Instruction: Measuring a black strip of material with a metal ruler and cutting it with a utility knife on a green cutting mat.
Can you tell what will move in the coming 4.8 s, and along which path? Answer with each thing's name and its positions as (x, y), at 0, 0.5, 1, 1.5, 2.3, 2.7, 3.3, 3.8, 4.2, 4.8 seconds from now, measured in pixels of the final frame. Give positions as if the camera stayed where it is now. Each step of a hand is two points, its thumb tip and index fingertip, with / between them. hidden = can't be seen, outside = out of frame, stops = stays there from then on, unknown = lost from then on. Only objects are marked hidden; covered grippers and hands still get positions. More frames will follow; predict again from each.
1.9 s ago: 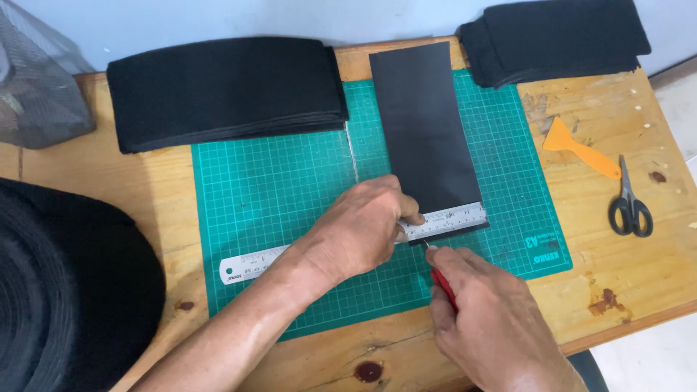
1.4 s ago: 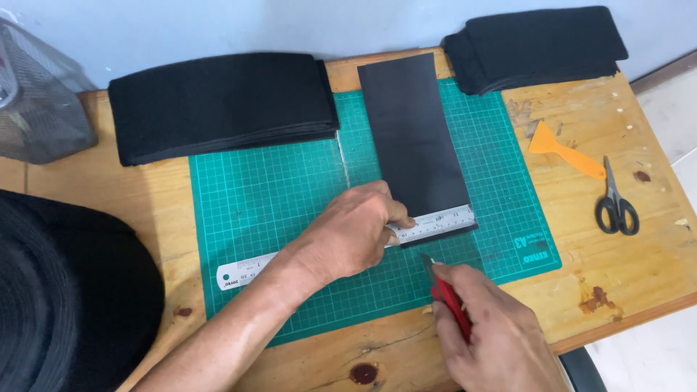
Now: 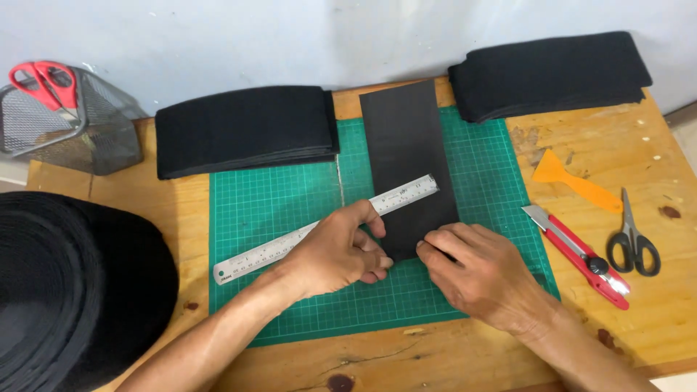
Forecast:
metal ruler: (330, 226) (330, 226) (330, 226) (312, 240) (507, 96) (463, 73) (377, 118) (373, 132) (387, 110) (445, 60)
black rectangular strip of material: (409, 167) (408, 166) (406, 168) (410, 168) (426, 172) (401, 160) (409, 257) (421, 251) (410, 259) (400, 295)
left hand: (388, 260)/(383, 242) (390, 257)/(383, 242) (386, 259)/(383, 243) (387, 265)/(402, 268) (380, 225)/(384, 219) (343, 176)/(340, 134) (352, 196)/(358, 168) (366, 196)/(345, 146) (372, 189)/(348, 158) (393, 219)/(394, 196)
right hand: (427, 253)/(420, 248) (429, 249)/(423, 248) (421, 253)/(421, 249) (404, 211)/(384, 190) (533, 186)/(537, 184) (481, 187)/(501, 182) (422, 202)/(450, 199) (419, 216)/(449, 212) (412, 222)/(443, 224) (427, 203)/(457, 200)

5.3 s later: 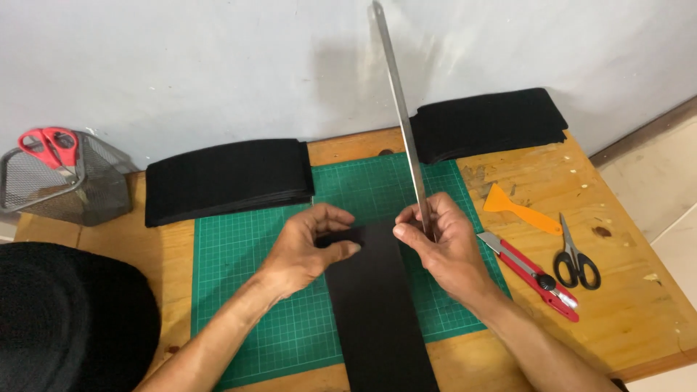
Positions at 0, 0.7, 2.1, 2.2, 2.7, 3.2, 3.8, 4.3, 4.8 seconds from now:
metal ruler: (404, 120) (385, 263) (370, 249) (370, 251) (371, 253) stops
black rectangular strip of material: (377, 310) (359, 280) (352, 255) stops
left hand: (355, 249)/(352, 218) (326, 217)/(329, 203) (315, 206)/(324, 194) (319, 209)/(318, 189) (364, 264)/(356, 220) (373, 269)/(356, 225) (371, 271)/(359, 228) (373, 271)/(354, 227) (372, 273)/(355, 221)
right hand: (397, 227)/(418, 222) (398, 332)/(398, 289) (383, 353)/(389, 308) (380, 360)/(388, 306) (392, 362)/(393, 323) (411, 263)/(383, 244) (362, 180)/(361, 171) (369, 172)/(362, 177) (371, 170)/(365, 175)

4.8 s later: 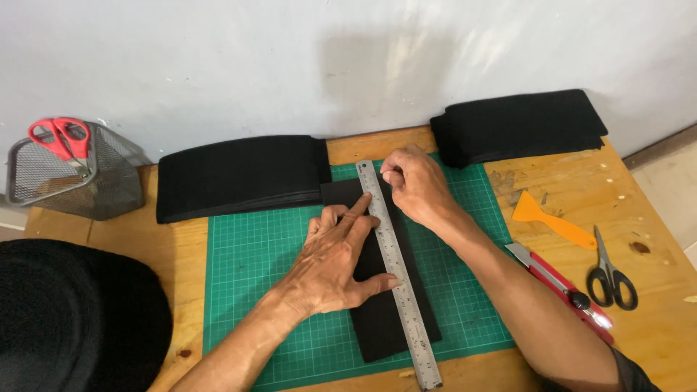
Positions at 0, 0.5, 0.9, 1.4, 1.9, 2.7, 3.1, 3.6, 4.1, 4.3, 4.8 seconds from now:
left hand: (394, 284)/(377, 227) (398, 291)/(375, 232) (403, 303)/(375, 233) (404, 307)/(377, 230) (407, 306)/(380, 228) (407, 306)/(378, 234) (405, 307)/(376, 237) (406, 307)/(374, 245) (405, 295)/(372, 244) (397, 285)/(376, 241) (400, 289)/(380, 232)
right hand: (393, 172)/(386, 177) (390, 172)/(385, 175) (436, 323)/(436, 309) (460, 329)/(439, 326) (459, 323)/(439, 327) (407, 193)/(401, 179) (389, 172)/(378, 163) (383, 171)/(375, 169) (384, 171)/(378, 163) (387, 177)/(383, 159) (379, 177)/(378, 169)

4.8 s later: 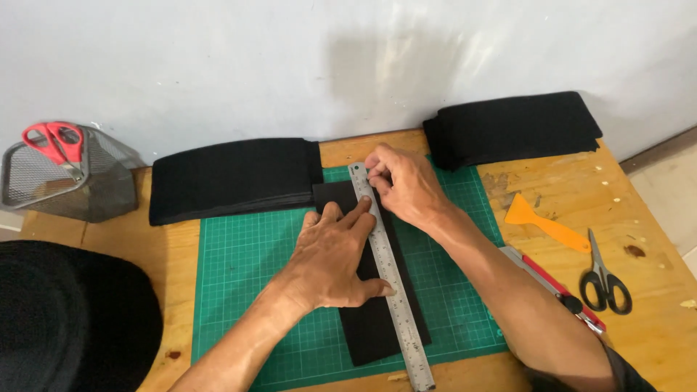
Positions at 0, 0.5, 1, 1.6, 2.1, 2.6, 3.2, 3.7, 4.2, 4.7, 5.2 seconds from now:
red utility knife: (554, 287) (554, 287) (554, 287) (554, 287) (554, 287) (554, 287) (554, 287) (554, 287) (556, 292) (428, 226) (415, 215)
left hand: (388, 293)/(369, 235) (391, 289)/(372, 234) (393, 293)/(371, 235) (398, 305)/(374, 231) (401, 314)/(374, 229) (400, 310)/(373, 228) (405, 311)/(375, 228) (399, 301)/(376, 221) (400, 307)/(373, 225) (397, 306)/(375, 231) (391, 298)/(375, 234)
right hand: (371, 180)/(370, 172) (378, 176)/(375, 163) (377, 174)/(373, 165) (424, 337)/(416, 331) (465, 339)/(428, 331) (453, 343)/(428, 332) (450, 338)/(432, 338) (486, 293)/(483, 280) (550, 297)/(549, 274) (422, 223)/(418, 198) (407, 216)/(399, 183)

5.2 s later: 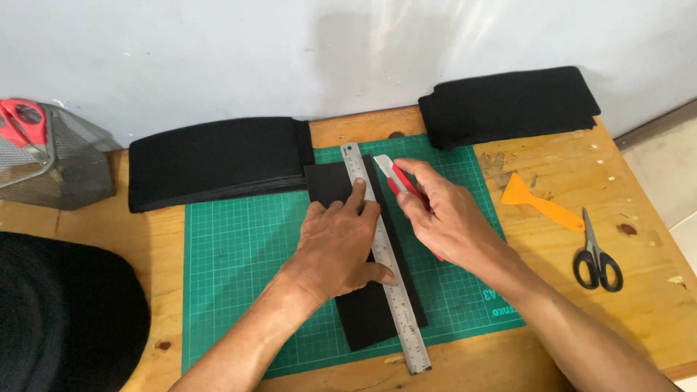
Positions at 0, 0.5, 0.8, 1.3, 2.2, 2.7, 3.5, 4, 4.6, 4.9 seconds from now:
red utility knife: (413, 197) (400, 198) (399, 198) (387, 196) (381, 198) (386, 210) (402, 246) (409, 265) (424, 296) (429, 315)
left hand: (389, 282)/(371, 217) (390, 284)/(371, 214) (390, 284)/(372, 212) (389, 284)/(374, 209) (389, 284)/(370, 217) (388, 284)/(370, 214) (389, 283)/(371, 215) (391, 282)/(372, 216) (394, 279)/(373, 206) (394, 279)/(375, 203)
right hand: (405, 198)/(395, 164) (387, 202)/(377, 162) (385, 203)/(377, 164) (382, 200)/(375, 164) (381, 212)/(371, 163) (385, 223)/(374, 174) (393, 259)/(386, 209) (404, 281)/(396, 223) (416, 316)/(405, 251) (426, 334)/(410, 267)

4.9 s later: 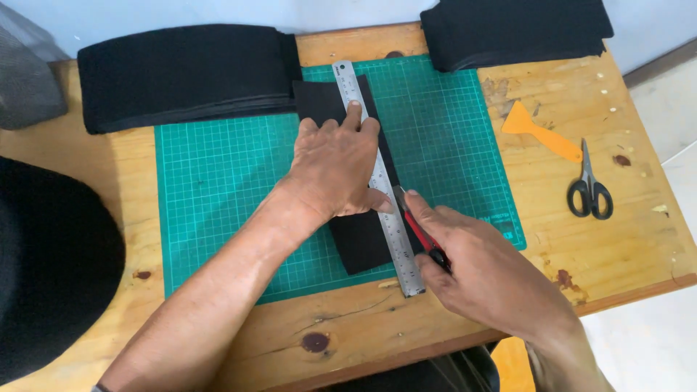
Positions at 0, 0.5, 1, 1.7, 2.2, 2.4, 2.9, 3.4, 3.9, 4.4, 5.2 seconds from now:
red utility knife: (426, 240) (437, 274) (446, 304) (450, 178) (392, 117) (391, 118) (380, 121) (379, 120) (380, 139) (414, 219) (535, 185)
right hand: (422, 258)/(408, 192) (433, 294)/(417, 222) (438, 322)/(425, 250) (441, 202)/(438, 131) (383, 130)/(373, 85) (381, 128)/(370, 83) (376, 134)/(367, 80) (377, 137)/(367, 78) (384, 161)/(372, 109) (417, 243)/(396, 176) (509, 203)/(526, 156)

